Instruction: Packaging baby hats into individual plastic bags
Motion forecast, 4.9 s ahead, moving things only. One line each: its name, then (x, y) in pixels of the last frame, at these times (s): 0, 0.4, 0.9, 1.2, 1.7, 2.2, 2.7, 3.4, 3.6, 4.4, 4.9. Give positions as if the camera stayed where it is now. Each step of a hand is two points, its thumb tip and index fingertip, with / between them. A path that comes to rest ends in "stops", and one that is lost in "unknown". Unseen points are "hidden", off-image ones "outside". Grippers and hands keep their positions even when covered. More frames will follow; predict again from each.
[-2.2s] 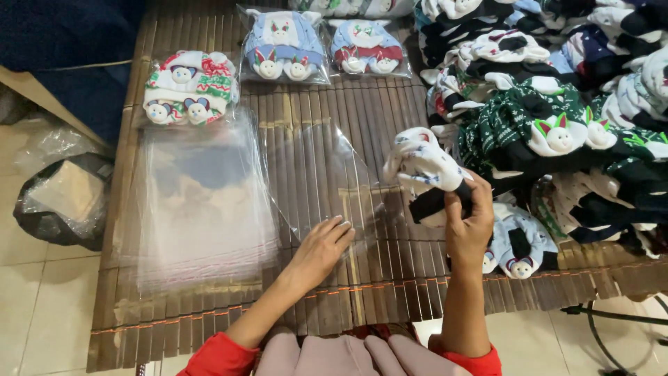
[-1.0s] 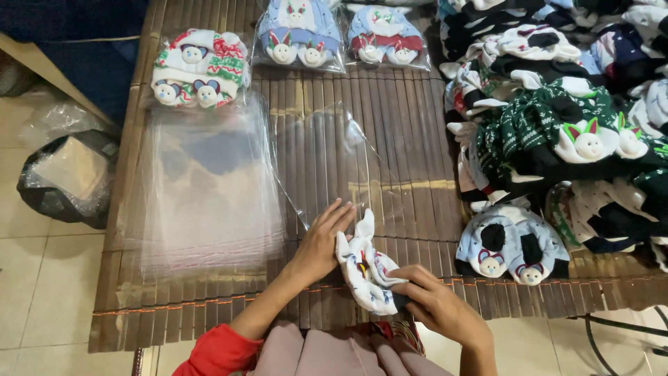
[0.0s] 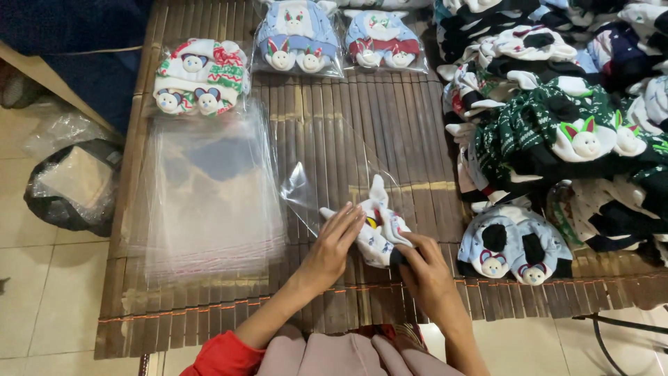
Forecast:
white bunny baby hat and booties set with black trim: (378, 230) (372, 214) (377, 225) (376, 223) (354, 216) (340, 199) (333, 196) (339, 204) (343, 204) (348, 197) (352, 194)
clear plastic bag: (334, 183) (341, 183) (339, 186) (339, 187) (338, 190) (334, 186) (332, 189) (337, 195) (340, 197) (350, 201) (352, 197)
left hand: (341, 242)/(363, 213) (352, 261)/(379, 226) (354, 261)/(373, 237) (361, 277)/(381, 240) (341, 279)/(376, 239) (337, 276)/(373, 242) (348, 276)/(372, 245) (387, 287)/(386, 243) (395, 294)/(388, 243) (350, 264)/(356, 250) (340, 261)/(343, 235)
right hand: (404, 268)/(395, 244) (395, 258)/(391, 235) (401, 255)/(408, 238) (361, 281)/(374, 247) (353, 272)/(351, 241) (338, 249)/(330, 217) (335, 250)/(328, 220) (397, 249)/(402, 237) (399, 261)/(403, 252) (384, 266)/(394, 247) (345, 250)/(354, 220)

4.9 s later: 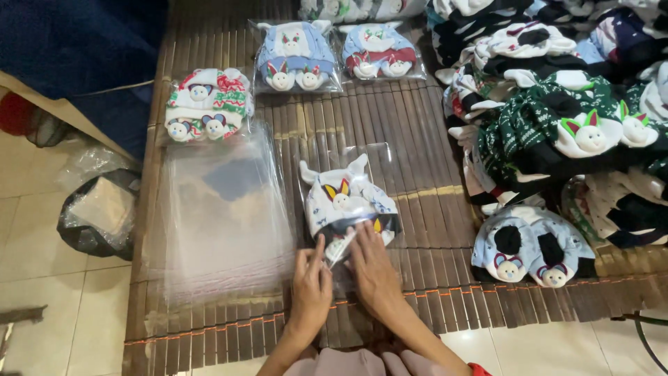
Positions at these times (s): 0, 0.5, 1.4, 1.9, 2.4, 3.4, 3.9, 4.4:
clear plastic bag: (349, 211) (347, 218) (347, 221) (343, 218) (347, 227) stops
left hand: (343, 275)/(342, 249) (330, 280)/(319, 247) (328, 287)/(323, 251) (332, 285)/(312, 252) (324, 286)/(316, 253) (320, 290)/(299, 258) (314, 274)/(284, 242) (317, 279)/(286, 240)
right hand: (348, 263)/(354, 232) (331, 267)/(334, 229) (330, 253)/(334, 219) (327, 266)/(330, 224) (319, 265)/(311, 236) (413, 283)/(416, 285) (403, 244)/(411, 224) (403, 253)/(407, 220)

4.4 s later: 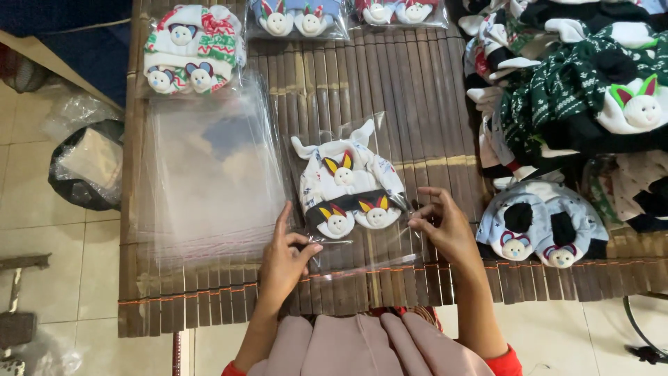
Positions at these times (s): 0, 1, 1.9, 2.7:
white bunny baby hat and booties set with black trim: (350, 185) (354, 178) (354, 173) (365, 149)
clear plastic bag: (354, 192) (354, 174) (354, 170) (364, 146)
left hand: (317, 248)/(286, 206) (333, 244)/(308, 201) (318, 207)/(296, 194) (333, 188)/(310, 165)
right hand: (411, 226)/(419, 190) (402, 231)/(411, 194) (408, 192)/(413, 193) (414, 177)/(433, 156)

